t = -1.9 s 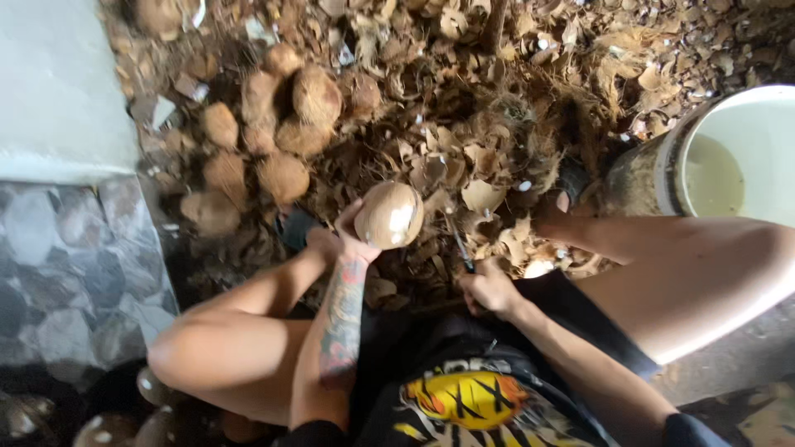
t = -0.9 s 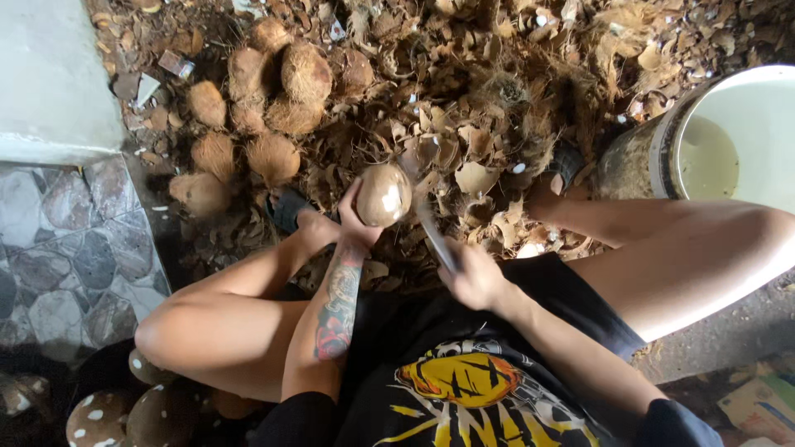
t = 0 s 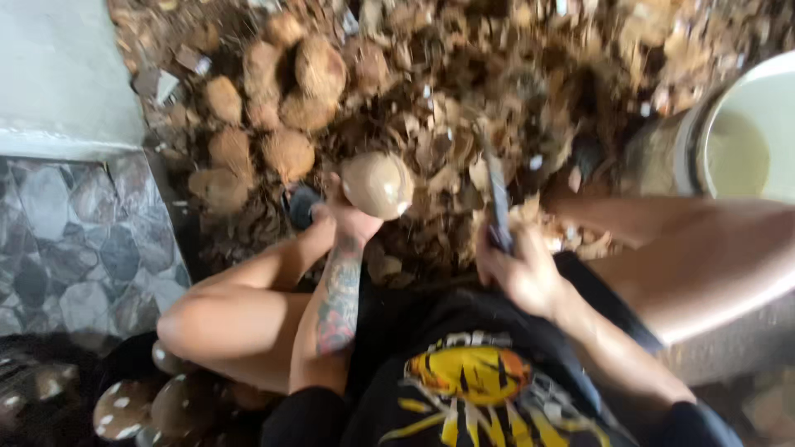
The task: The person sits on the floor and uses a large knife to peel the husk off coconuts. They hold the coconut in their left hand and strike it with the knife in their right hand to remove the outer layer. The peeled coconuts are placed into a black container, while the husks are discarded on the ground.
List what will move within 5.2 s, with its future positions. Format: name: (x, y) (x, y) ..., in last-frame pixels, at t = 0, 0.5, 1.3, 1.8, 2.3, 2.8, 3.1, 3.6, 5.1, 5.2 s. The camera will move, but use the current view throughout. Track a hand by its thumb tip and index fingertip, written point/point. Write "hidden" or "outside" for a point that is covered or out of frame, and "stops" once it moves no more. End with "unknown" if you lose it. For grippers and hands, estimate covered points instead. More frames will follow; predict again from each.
peeled coconut with white spots: (378, 185) (381, 190) (371, 188) (380, 194) (386, 189) (392, 193) (390, 188) (387, 193) (396, 187) (398, 186)
large curved knife: (497, 199) (431, 227) (457, 230) (415, 238) (450, 220) (426, 231) (428, 269) (450, 271) (439, 255) (428, 224)
left hand: (336, 175)/(362, 166) (351, 187)/(364, 176) (334, 185)/(349, 181) (364, 167)/(362, 177) (362, 169)/(374, 172) (364, 168)/(380, 174) (365, 168)/(387, 174) (368, 169)/(379, 171) (375, 160)/(389, 162) (377, 169)/(392, 171)
right hand: (477, 250)/(478, 275) (444, 288)/(463, 304) (449, 266)/(455, 296) (437, 284)/(441, 275) (450, 266)/(459, 271) (450, 272)/(456, 254) (443, 289)/(454, 267) (449, 304)/(457, 271) (451, 285)/(452, 258) (443, 249)/(449, 245)

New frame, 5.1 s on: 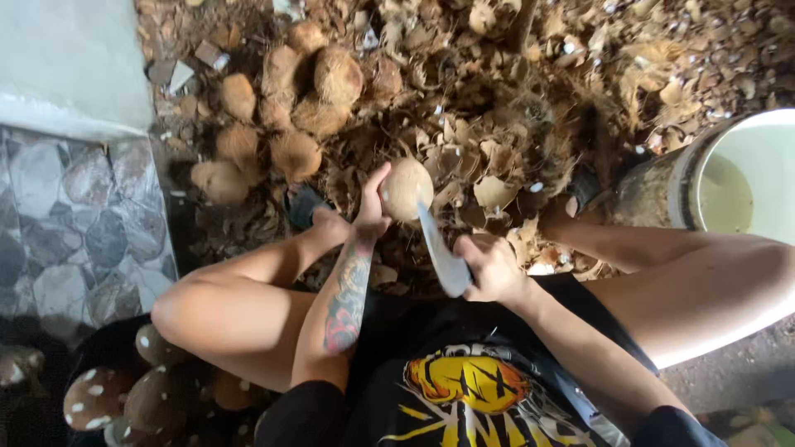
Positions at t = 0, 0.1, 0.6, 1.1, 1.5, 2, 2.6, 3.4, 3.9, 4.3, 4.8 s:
peeled coconut with white spots: (406, 189) (408, 188) (403, 197) (403, 205) (401, 200) (408, 202) (395, 199) (399, 191) stops
large curved knife: (445, 258) (433, 229) (434, 232) (452, 225) (426, 251) (462, 221) (451, 225) (450, 221) (459, 214) (457, 221) (454, 221)
left hand: (391, 160)/(402, 164) (391, 169)/(404, 173) (388, 176)/(402, 182) (393, 179)/(402, 179) (380, 183)/(399, 185) (395, 180)/(402, 178) (370, 164)/(401, 167) (381, 170)/(391, 173) (381, 174)/(386, 173) (373, 178)/(388, 177) (391, 171)/(396, 175)
right hand: (454, 289)/(456, 263) (447, 255)/(452, 252) (458, 274)/(463, 266) (457, 272)/(467, 275) (445, 278)/(454, 263) (458, 259)/(462, 250) (460, 266)/(472, 262) (450, 270)/(458, 271) (468, 265)/(477, 263) (456, 267)/(469, 272) (461, 267)/(464, 255)

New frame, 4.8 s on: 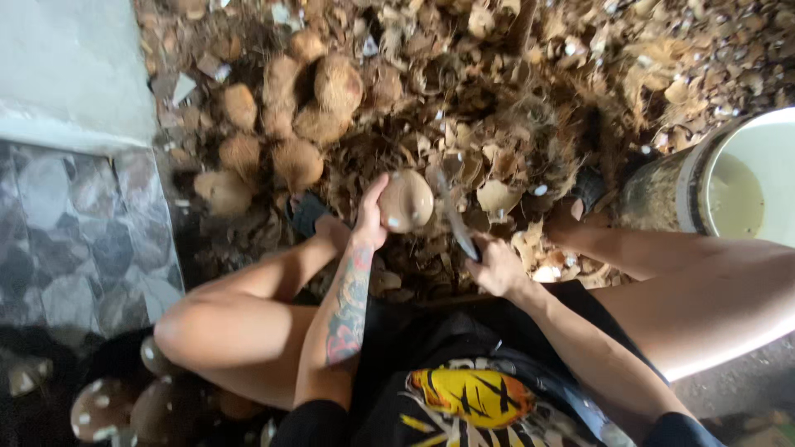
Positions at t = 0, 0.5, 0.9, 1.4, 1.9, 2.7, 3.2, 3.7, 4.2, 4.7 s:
peeled coconut with white spots: (405, 201) (406, 206) (401, 200) (365, 180) (96, 278) (84, 398) (95, 391) stops
large curved knife: (457, 226) (433, 254) (448, 170) (458, 180) (468, 189) stops
round husked coconut: (297, 164) (297, 164) (297, 164) (297, 164) (297, 164) (297, 164) (297, 164) (297, 164) (296, 169) (311, 180)
left hand: (392, 179)/(397, 182) (396, 176)/(398, 182) (380, 178)/(393, 182) (341, 161)/(352, 161) (47, 294)/(75, 234) outside/(59, 405) (24, 435)/(21, 430) (104, 167)/(109, 185) (239, 174)/(205, 202) (233, 174)/(200, 194)
right hand: (464, 274)/(467, 262) (464, 285)/(454, 259) (460, 213)/(470, 191) (405, 173)/(408, 164) (115, 286)/(89, 244) (113, 361)/(75, 364) (101, 347)/(73, 344) (180, 95)/(181, 98) (253, 175)/(268, 142) (290, 181)/(301, 147)

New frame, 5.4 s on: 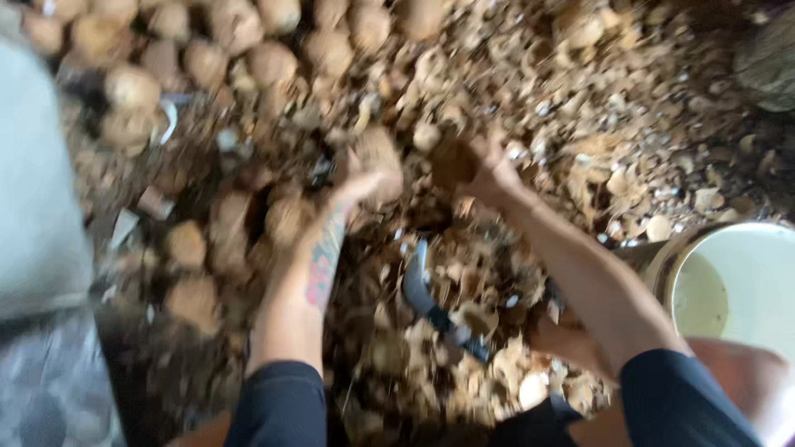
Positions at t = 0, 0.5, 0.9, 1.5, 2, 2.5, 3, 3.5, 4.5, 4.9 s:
pale husked coconut: (375, 168) (401, 193) (399, 182) stops
round husked coconut: (456, 161) (454, 187) (467, 177) stops
brown husked coconut: (193, 302) (193, 302) (193, 302) (199, 290) (215, 266) (380, 224) (372, 223) stops
small husked coconut: (186, 243) (186, 243) (186, 243) (190, 246) (238, 211) (445, 215) (453, 216) stops
large husked coconut: (288, 220) (288, 220) (288, 220) (288, 220) (288, 220) (288, 220) (288, 220) (316, 217) (404, 206) (404, 206)
oval husked coconut: (231, 217) (231, 217) (231, 217) (231, 217) (231, 217) (231, 217) (234, 207) (251, 222) (367, 262) (367, 262)
left hand: (378, 170)/(350, 172) (394, 190)/(383, 169) (140, 249)/(117, 240) (211, 286)/(169, 290) (228, 278)/(203, 251) (393, 228)/(377, 209) (255, 205)/(237, 193) (276, 226)/(231, 209) (256, 202)/(235, 168) (251, 187)/(247, 171)
right hand: (453, 202)/(465, 145) (433, 193)/(424, 156) (192, 235)/(167, 209) (204, 269)/(168, 235) (240, 249)/(238, 192) (429, 241)/(446, 197) (316, 242)/(313, 199) (313, 253)/(301, 210) (299, 212)/(304, 175) (273, 219)/(266, 176)

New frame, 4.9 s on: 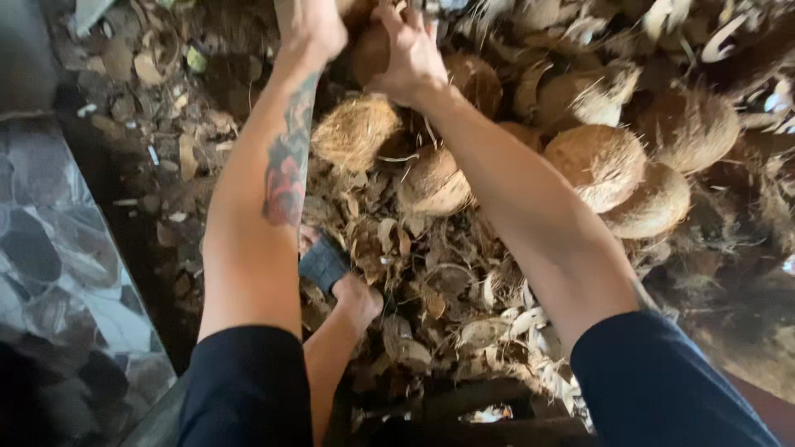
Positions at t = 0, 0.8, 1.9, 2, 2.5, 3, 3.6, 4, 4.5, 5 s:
large curved knife: (574, 315) (574, 315) (574, 315) (574, 315) (574, 315) (574, 315) (574, 315) (572, 281) (570, 308) outside
hairy pointed coconut: (355, 132) (355, 132) (355, 132) (355, 132) (389, 158) (789, 292) (674, 282) (684, 284) stops
brown husked coconut: (342, 10) (529, 228) (446, 190) stops
round reddish-brown coconut: (379, 56) outside (718, 303) stops
small round fibrous coconut: (292, 124) (292, 124) (292, 124) (292, 124) (292, 124) (292, 124) (295, 124) (302, 120) (371, 200) (483, 364)
left hand: (337, 17)/outside (529, 273)/(510, 202) (358, 185)/(374, 109) (375, 189)/(405, 114) (429, 214)/(361, 132) (736, 341)/(701, 276) (314, 149)/(265, 138) (338, 133)/(279, 106) (381, 230)/(352, 188) (463, 413)/(501, 373)
right hand: (365, 96)/(373, 5) outside (672, 299)/(730, 292) (635, 281)/(688, 271) (604, 313)/(643, 275) (697, 338)/outside (611, 321)/(705, 272) (569, 339)/(594, 299) (560, 363)/(581, 335) outside

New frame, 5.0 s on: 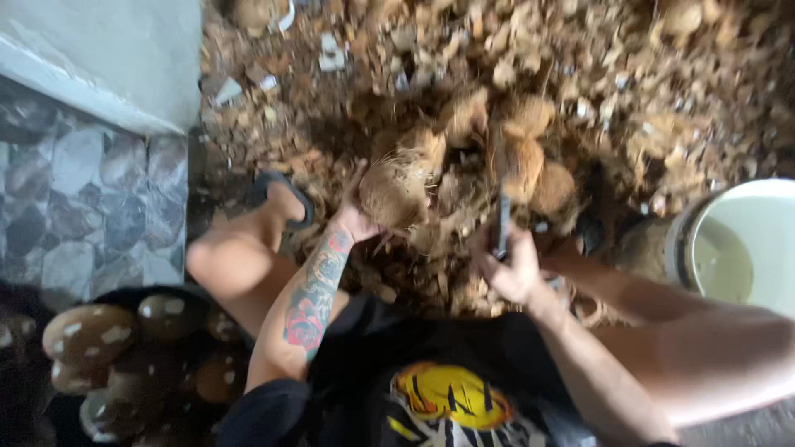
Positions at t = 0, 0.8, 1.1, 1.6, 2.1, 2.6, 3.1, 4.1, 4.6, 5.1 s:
large curved knife: (502, 217) (519, 192) (481, 211) (572, 153) (479, 180) (485, 220) (448, 262) (470, 284) (445, 266) (500, 284)
small round fibrous coconut: (394, 194) (424, 231) (427, 253) (410, 223) (403, 223) (416, 218) (403, 207) stops
left hand: (365, 166)/(399, 181) (412, 201)/(426, 219) (454, 235)/(446, 235) (398, 206)/(411, 213) (389, 205)/(404, 210) (401, 187)/(423, 196) (386, 186)/(407, 190) (391, 189)/(407, 195) (397, 189)/(408, 193) (388, 192)/(401, 190)
right hand: (477, 251)/(477, 252) (461, 228)/(484, 193) (444, 249)/(452, 236) (499, 189)/(513, 180) (463, 195)/(475, 200) (469, 236)/(464, 253) (444, 280)/(443, 281) (440, 291)/(441, 290) (437, 291)/(437, 281) (449, 298)/(451, 297)

